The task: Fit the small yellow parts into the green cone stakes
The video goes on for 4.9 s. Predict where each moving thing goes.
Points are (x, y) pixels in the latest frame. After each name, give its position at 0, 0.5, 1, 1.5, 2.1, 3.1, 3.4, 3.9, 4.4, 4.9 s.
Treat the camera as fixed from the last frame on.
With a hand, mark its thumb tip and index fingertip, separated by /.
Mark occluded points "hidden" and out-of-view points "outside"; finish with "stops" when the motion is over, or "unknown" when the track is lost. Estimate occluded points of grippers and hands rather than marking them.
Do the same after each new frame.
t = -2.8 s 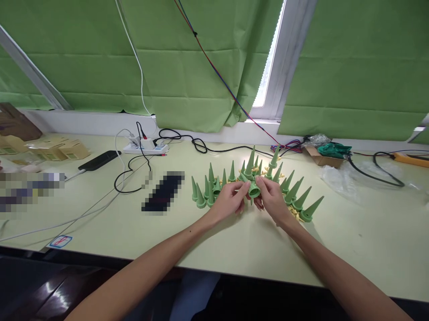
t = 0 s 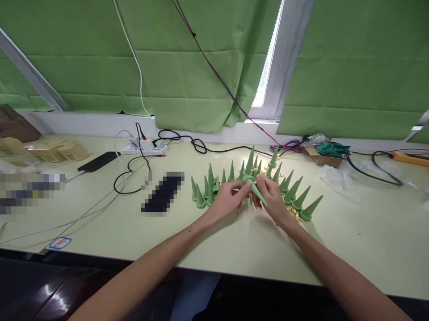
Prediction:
green cone stake: (255, 189) (254, 190) (250, 187) (250, 188) (251, 187) (245, 187) (245, 187) (244, 185) (247, 188) (248, 188)
left hand: (254, 184)/(249, 199) (256, 190)/(248, 195) (256, 196)/(248, 190) (250, 195)/(248, 192) (248, 188)/(245, 187) (248, 178)/(240, 195) (247, 179)/(238, 195) (251, 183)/(238, 195) (255, 190)/(237, 197) (253, 191)/(242, 197)
right hand: (257, 176)/(258, 192) (256, 175)/(263, 192) (254, 177)/(260, 194) (252, 178)/(260, 196) (257, 175)/(262, 192) (251, 180)/(255, 195) stops

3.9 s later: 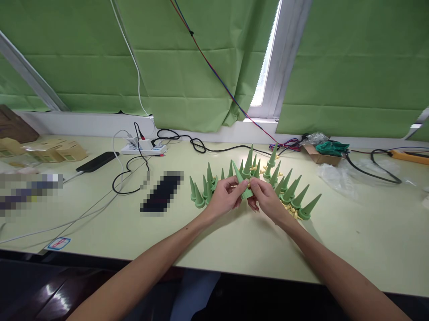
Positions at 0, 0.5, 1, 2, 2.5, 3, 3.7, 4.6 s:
green cone stake: (243, 184) (246, 187) (247, 187) (251, 184) (251, 186) stops
left hand: (250, 183)/(237, 194) (254, 189)/(236, 196) (252, 190)/(241, 196) (248, 179)/(248, 200) (249, 180)/(248, 197) (254, 186)/(248, 197) (255, 195)/(250, 190) (245, 193)/(252, 188)
right hand: (250, 179)/(252, 193) (248, 180)/(257, 198) (248, 179)/(257, 198) (257, 174)/(258, 191) (256, 175)/(256, 193) (257, 174)/(260, 196) (252, 176)/(262, 196) (252, 177)/(262, 198)

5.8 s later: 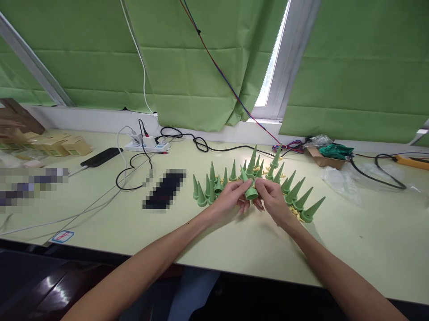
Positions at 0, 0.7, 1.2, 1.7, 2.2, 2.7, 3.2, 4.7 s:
left hand: (253, 180)/(250, 195) (257, 185)/(256, 190) (260, 191)/(247, 195) (259, 193)/(247, 198) (255, 194)/(252, 197) (254, 186)/(247, 183) (255, 181)/(251, 199) (254, 192)/(253, 189)
right hand: (255, 179)/(257, 196) (254, 180)/(257, 196) (252, 180)/(262, 199) (252, 180)/(264, 198) (252, 180)/(263, 199) (263, 173)/(264, 194) (258, 176)/(259, 196) (258, 175)/(265, 197)

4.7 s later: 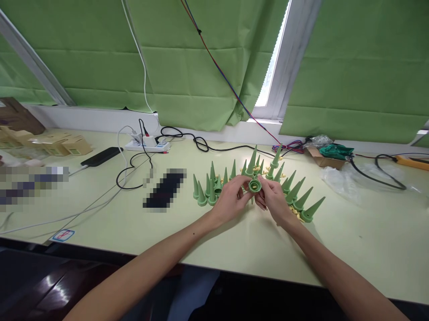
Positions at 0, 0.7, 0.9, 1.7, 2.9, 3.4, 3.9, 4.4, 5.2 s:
green cone stake: (255, 186) (251, 189) (250, 189) (250, 186) (245, 187) stops
left hand: (254, 191)/(253, 188) (252, 176)/(252, 193) (252, 178)/(251, 191) (255, 187)/(245, 194) (249, 178)/(248, 194) (250, 179)/(247, 196) (249, 180)/(247, 196) (250, 181)/(240, 191) (250, 186)/(243, 192)
right hand: (258, 174)/(265, 197) (257, 178)/(259, 194) (256, 179)/(258, 194) (253, 177)/(262, 199) (244, 196)/(256, 206) (243, 197)/(253, 208) (243, 197)/(251, 209) (244, 196)/(252, 205) (255, 188)/(251, 188)

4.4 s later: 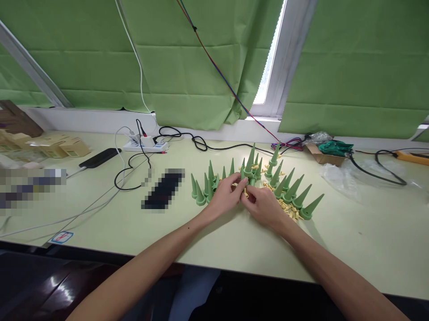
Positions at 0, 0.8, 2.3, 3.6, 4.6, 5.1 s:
small yellow part: (246, 193) hidden hidden (245, 185) (248, 179) (252, 177)
left hand: (249, 179)/(239, 190) (249, 185)/(242, 191) (242, 174)/(242, 181) (242, 174)/(241, 183) (244, 176)/(241, 185) (240, 176)/(240, 178)
right hand: (243, 194)/(251, 204) (254, 187)/(250, 187) (239, 204)/(238, 209) (246, 188)/(246, 188) (252, 181)/(250, 184) (255, 179)/(254, 182)

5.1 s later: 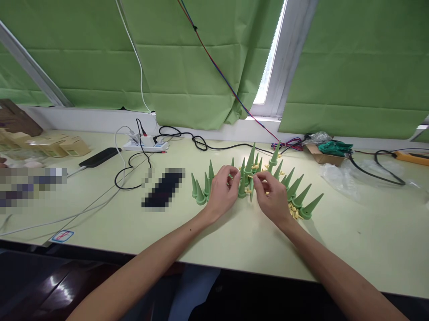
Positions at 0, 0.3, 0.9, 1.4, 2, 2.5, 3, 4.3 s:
left hand: (240, 175)/(240, 177) (246, 190)/(245, 180) (247, 192)/(246, 195) (244, 182)/(244, 183) (248, 183)/(247, 182) stops
right hand: (255, 178)/(254, 182) (259, 175)/(259, 178) (257, 176)/(257, 180) (259, 176)/(258, 182) (253, 179)/(253, 184) (250, 180)/(249, 185) (250, 178)/(254, 191) (255, 175)/(260, 196)

